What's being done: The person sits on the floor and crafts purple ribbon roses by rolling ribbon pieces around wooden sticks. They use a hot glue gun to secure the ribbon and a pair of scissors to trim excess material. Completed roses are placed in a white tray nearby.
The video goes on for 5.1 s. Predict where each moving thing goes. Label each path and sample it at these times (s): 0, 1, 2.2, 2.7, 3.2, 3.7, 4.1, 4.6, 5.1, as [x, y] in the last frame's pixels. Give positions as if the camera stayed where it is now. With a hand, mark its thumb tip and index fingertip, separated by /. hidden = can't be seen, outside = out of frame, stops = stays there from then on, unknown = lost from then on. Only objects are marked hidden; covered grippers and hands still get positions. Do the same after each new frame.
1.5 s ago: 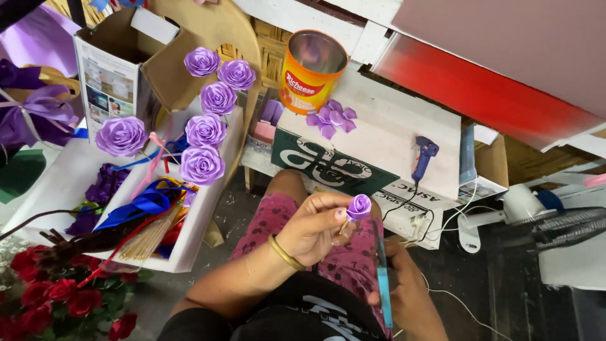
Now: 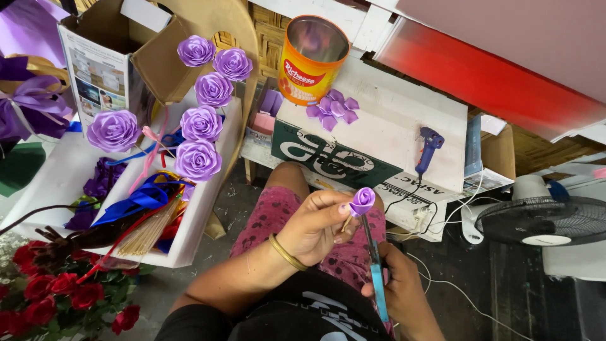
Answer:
blue-handled scissors: [375, 265] [458, 198] [440, 145] stops
purple ribbon rosebud on a stick: [363, 201] [348, 223] [355, 186] [383, 241] [365, 160] [353, 156] [360, 156] [360, 160] [355, 158]
left hand: [346, 210]/[355, 201] [336, 224]/[359, 210] [344, 192]/[344, 192] [371, 239]/[377, 235] [351, 163]/[355, 159] [345, 159]/[345, 150] [353, 159]/[352, 155] [354, 164]/[353, 160] [348, 162]/[347, 158]
right hand: [365, 288]/[371, 264] [442, 207]/[439, 201] [466, 176]/[484, 171] [398, 245]/[398, 240] [363, 186]/[369, 164] [343, 158]/[347, 157] [352, 159]/[354, 160] [352, 164]/[355, 165] [348, 162]/[351, 163]

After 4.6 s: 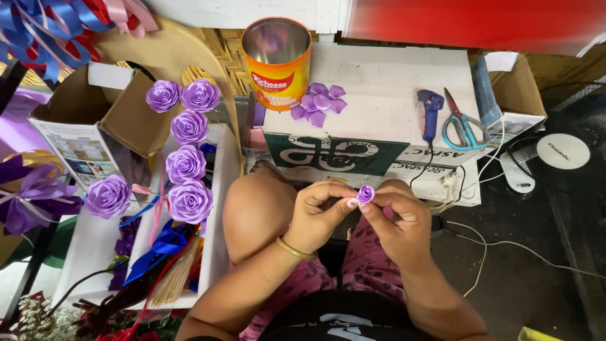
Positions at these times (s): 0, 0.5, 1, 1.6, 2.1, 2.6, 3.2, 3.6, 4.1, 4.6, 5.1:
purple ribbon rosebud on a stick: [365, 194] [360, 193] [346, 192] [311, 127] [283, 118] [307, 129] [308, 134] [309, 128] stops
blue hot glue gun: [430, 111] [430, 111] [430, 111] [430, 111] [430, 111] [430, 111] [427, 105] [443, 113] [400, 177] [395, 176] [405, 169]
purple ribbon petal: hidden hidden hidden hidden [337, 106] [339, 141] [347, 147] [343, 138] stops
left hand: [360, 200]/[358, 196] [353, 199]/[351, 195] [342, 198]/[340, 183] [311, 140]/[311, 146] [313, 136]/[310, 133] [334, 149]/[330, 142] [336, 149]/[338, 139] [330, 146]/[332, 136] [327, 143]/[328, 134] stops
right hand: [358, 202]/[362, 201] [353, 200]/[356, 199] [345, 201]/[343, 196] [348, 117]/[351, 114] [346, 108]/[348, 107] [380, 147]/[385, 138] [414, 119]/[440, 113] [428, 120]/[425, 130] [391, 190]/[395, 184] [388, 189]/[396, 184] [397, 181]/[404, 177]

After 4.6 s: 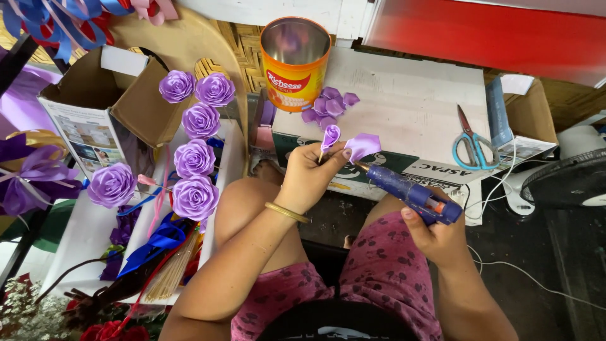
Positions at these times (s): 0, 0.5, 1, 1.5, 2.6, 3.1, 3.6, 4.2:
purple ribbon rosebud on a stick: [330, 136] [329, 136] [329, 136] [343, 146] [367, 143] [371, 145] stops
blue hot glue gun: [413, 193] [424, 187] [445, 150] [439, 115] [437, 126] stops
purple ribbon petal: [363, 146] [362, 146] [361, 145] [372, 161] [389, 150] [386, 150] stops
left hand: [347, 152]/[349, 143] [346, 152]/[348, 144] [346, 152]/[348, 143] [357, 166]/[361, 157] [350, 163]/[357, 145] stops
right hand: [404, 206]/[411, 201] [414, 198]/[421, 195] [435, 162]/[442, 161] [430, 120]/[456, 119] [399, 149]/[388, 160] [394, 147]/[382, 158] [393, 148]/[381, 159] [390, 161]/[381, 164]

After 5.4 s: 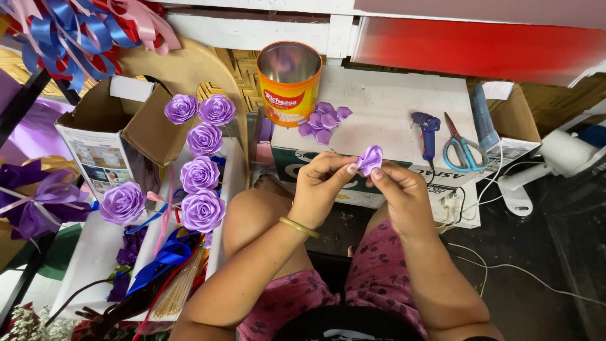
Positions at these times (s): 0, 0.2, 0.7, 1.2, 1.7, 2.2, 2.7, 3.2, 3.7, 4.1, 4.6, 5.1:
purple ribbon rosebud on a stick: [370, 159] [366, 158] [365, 157] [364, 156] [364, 157] [366, 158] [383, 175] [389, 193] stops
left hand: [355, 167]/[357, 155] [356, 167]/[355, 154] [354, 167]/[354, 158] [355, 169]/[355, 159] [357, 170]/[354, 154] [359, 174]/[349, 154] [366, 193]/[365, 170] [371, 217]/[369, 214] [369, 221]/[365, 220] [370, 220]/[364, 220] [369, 219]/[357, 222] [370, 220]/[358, 221]
right hand: [373, 171]/[365, 175] [371, 172]/[362, 175] [360, 172]/[358, 167] [356, 171]/[359, 167] [354, 174]/[351, 165] [353, 174]/[354, 171] [375, 186]/[370, 185] [377, 203]/[378, 201] stops

